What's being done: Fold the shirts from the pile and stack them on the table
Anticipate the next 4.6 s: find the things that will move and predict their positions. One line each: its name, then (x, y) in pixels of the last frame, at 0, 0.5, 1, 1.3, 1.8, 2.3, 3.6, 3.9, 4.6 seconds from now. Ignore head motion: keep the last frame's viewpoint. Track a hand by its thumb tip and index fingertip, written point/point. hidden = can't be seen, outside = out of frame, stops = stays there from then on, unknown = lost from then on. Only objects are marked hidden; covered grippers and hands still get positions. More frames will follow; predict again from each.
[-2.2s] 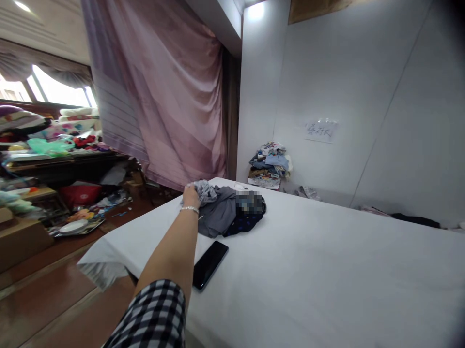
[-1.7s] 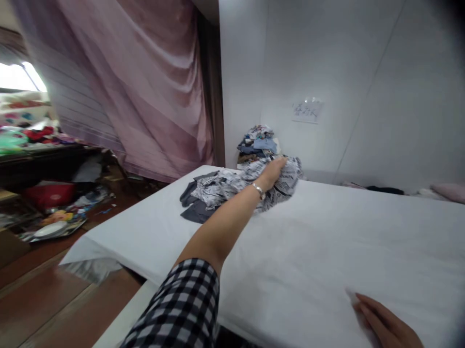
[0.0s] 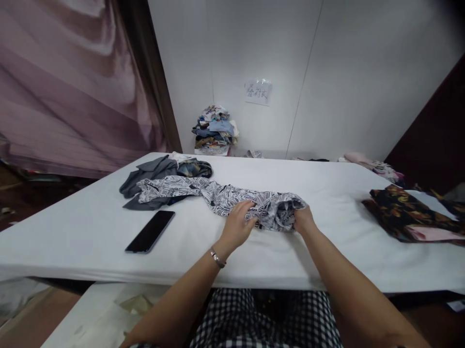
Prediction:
black and white newspaper-print shirt: (229, 199) (242, 201) (243, 198) (278, 177) (286, 204) (284, 203) (271, 209) (268, 212) (265, 209)
left hand: (257, 218)/(257, 207) (243, 216)/(247, 211) (228, 168)/(231, 174) unknown

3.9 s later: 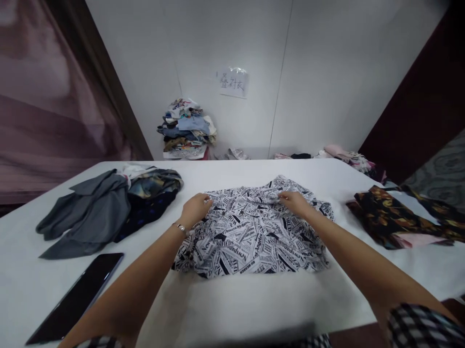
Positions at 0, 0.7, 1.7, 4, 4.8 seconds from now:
black and white newspaper-print shirt: (251, 232) (248, 224) (253, 216) (273, 232) (262, 214)
right hand: (281, 199)/(277, 196) (271, 157)/(273, 151) (335, 227)/(337, 221) unknown

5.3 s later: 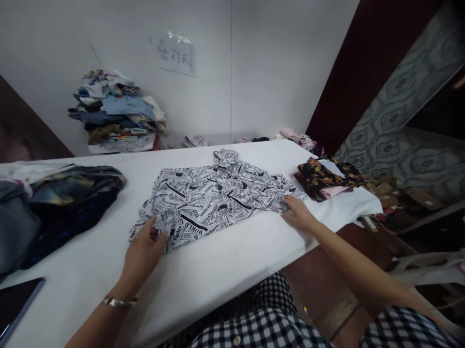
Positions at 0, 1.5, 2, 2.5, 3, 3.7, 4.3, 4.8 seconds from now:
black and white newspaper-print shirt: (217, 195) (216, 202) (214, 204) (214, 206) (211, 211) (214, 202) (227, 202) (223, 201)
left hand: (166, 229)/(153, 218) (133, 241)/(134, 230) (135, 236)/(131, 226) (183, 243)/(185, 226) (183, 244)/(185, 227) (195, 192)/(198, 191) (180, 209)/(176, 200) (146, 223)/(133, 218)
right hand: (283, 213)/(280, 202) (305, 210)/(297, 207) (296, 204)/(288, 201) (243, 173)/(239, 169) (232, 157)/(229, 159) (247, 182)/(240, 173) (268, 209)/(262, 199) (281, 197)/(274, 193)

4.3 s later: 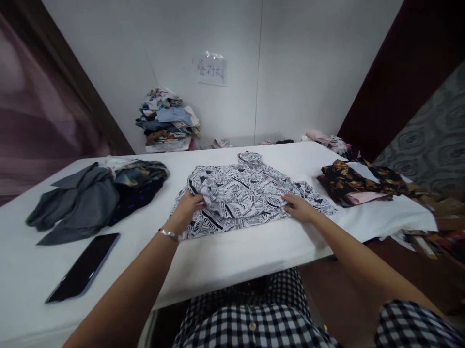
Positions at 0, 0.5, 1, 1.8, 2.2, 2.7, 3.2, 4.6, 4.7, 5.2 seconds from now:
left hand: (207, 195)/(204, 188) (182, 204)/(173, 199) (181, 211)/(176, 209) (193, 188)/(195, 190) (187, 226)/(201, 222) (189, 227)/(191, 226) (204, 220)/(203, 209) (194, 215)/(193, 213) stops
right hand: (285, 207)/(280, 197) (299, 197)/(293, 192) (296, 208)/(287, 200) (292, 195)/(289, 195) (298, 209)/(292, 207) (302, 209)/(293, 206) (284, 217)/(279, 205) (308, 204)/(301, 201) (305, 198)/(302, 198) (304, 197)/(302, 198)

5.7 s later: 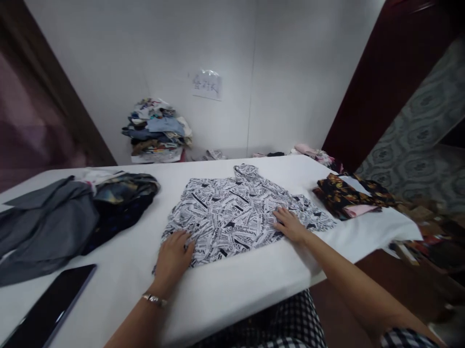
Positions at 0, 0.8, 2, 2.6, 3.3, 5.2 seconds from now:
black and white newspaper-print shirt: (234, 215) (236, 219) (239, 219) (236, 221) (234, 225) (246, 220)
left hand: (193, 241)/(191, 236) (175, 207)/(175, 210) (195, 190)/(191, 191) (198, 191)/(196, 185) (208, 205)/(205, 197) (206, 186)/(211, 176)
right hand: (275, 223)/(273, 211) (275, 228)/(272, 216) (274, 229)/(272, 217) (273, 229)/(271, 217) (247, 170)/(248, 170) (276, 146)/(272, 149)

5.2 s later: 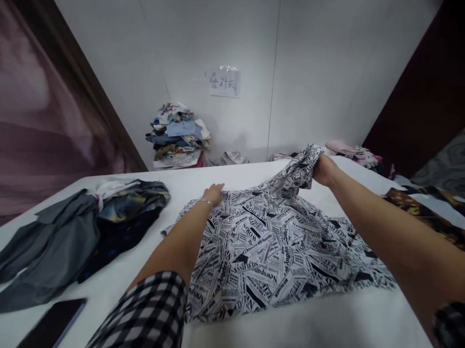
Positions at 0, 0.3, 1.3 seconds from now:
black and white newspaper-print shirt: (263, 244) (267, 244) (264, 260)
left hand: (218, 197)/(224, 185) (219, 196)/(221, 194) (195, 253)/(196, 256)
right hand: (306, 150)/(299, 153) (304, 158)/(300, 163) (368, 250)/(342, 240)

